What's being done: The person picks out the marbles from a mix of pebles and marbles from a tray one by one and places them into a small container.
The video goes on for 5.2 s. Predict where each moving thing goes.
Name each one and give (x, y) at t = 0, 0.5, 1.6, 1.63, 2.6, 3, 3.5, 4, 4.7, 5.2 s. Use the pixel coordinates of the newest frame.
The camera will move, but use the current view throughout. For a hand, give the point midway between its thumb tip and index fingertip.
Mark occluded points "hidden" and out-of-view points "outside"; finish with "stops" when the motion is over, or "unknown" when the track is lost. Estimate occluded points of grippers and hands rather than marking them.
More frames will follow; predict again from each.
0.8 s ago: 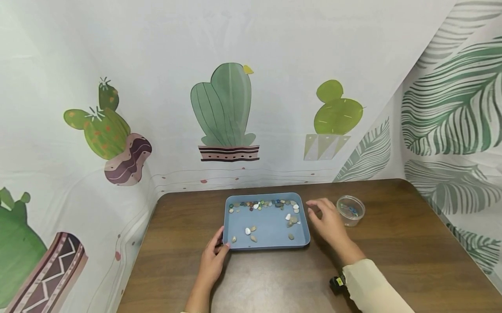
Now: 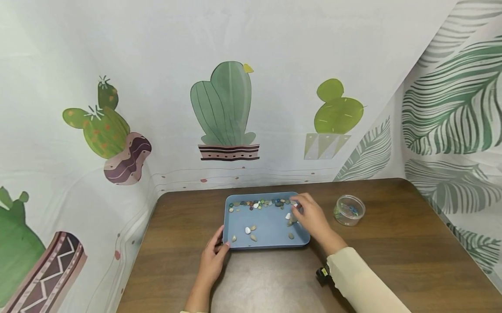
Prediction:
blue glass marble: (282, 201) hidden hidden hidden hidden (278, 206) (280, 206) (285, 207) (298, 209) (317, 210)
right hand: (293, 204) (284, 204) (278, 204) (278, 204) (277, 208) (277, 208) (280, 208) (285, 209) (299, 211) (318, 211)

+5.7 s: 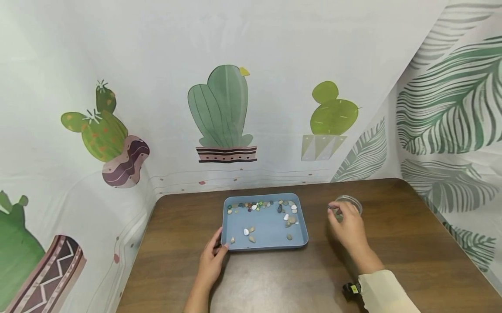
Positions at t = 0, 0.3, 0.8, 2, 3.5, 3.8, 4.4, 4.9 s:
blue glass marble: (332, 210) (338, 209) (346, 209) (347, 208) hidden hidden hidden hidden
right hand: (333, 209) (340, 209) (350, 210) (350, 208) (319, 211) (310, 211) (294, 211) (284, 210)

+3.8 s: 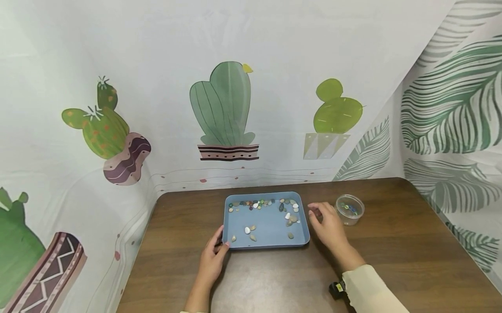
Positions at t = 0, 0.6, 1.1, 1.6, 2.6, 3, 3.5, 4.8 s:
right hand: (312, 210) (296, 210) (286, 208) (280, 207) (274, 207) (275, 206) (276, 207) (281, 202)

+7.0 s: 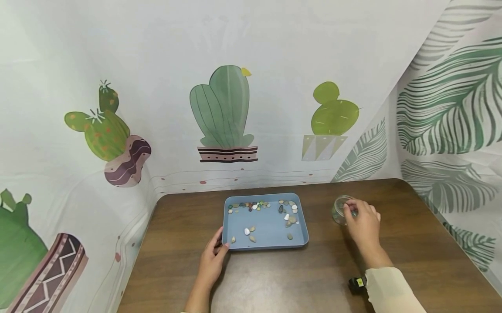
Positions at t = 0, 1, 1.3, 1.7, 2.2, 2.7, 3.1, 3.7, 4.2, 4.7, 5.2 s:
right hand: (350, 206) (348, 206) (342, 208) (329, 210) (312, 210) (295, 213) (283, 211) (272, 212) (265, 212) (262, 210) (262, 209)

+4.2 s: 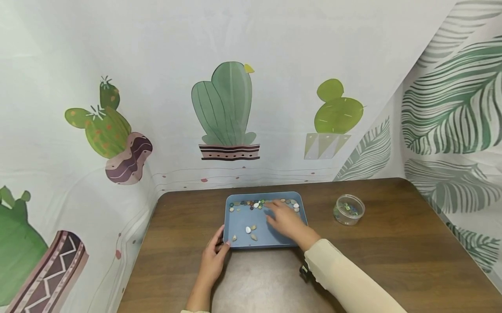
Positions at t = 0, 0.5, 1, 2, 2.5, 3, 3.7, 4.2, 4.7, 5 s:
green glass marble: (262, 203) (262, 203) (261, 204) (262, 204) (265, 203) (269, 204) (278, 204) (291, 205) (310, 204) (323, 204)
right hand: (267, 211) (264, 208) (263, 208) (264, 207) (266, 208) (270, 206) (278, 205) (292, 207) (312, 206) (325, 205)

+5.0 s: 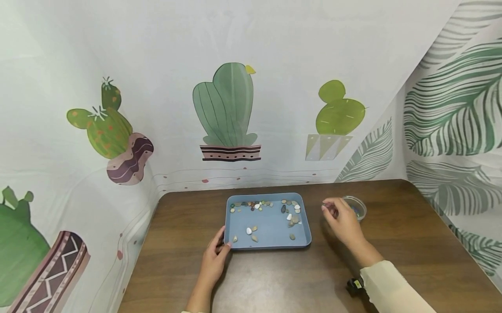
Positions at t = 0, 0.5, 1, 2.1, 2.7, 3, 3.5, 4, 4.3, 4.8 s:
green glass marble: (324, 205) (343, 204) (353, 204) (352, 206) hidden hidden hidden hidden hidden hidden
right hand: (327, 206) (347, 204) (357, 206) (355, 207) (353, 205) (349, 205) (342, 204) (333, 207) (324, 208) (309, 211)

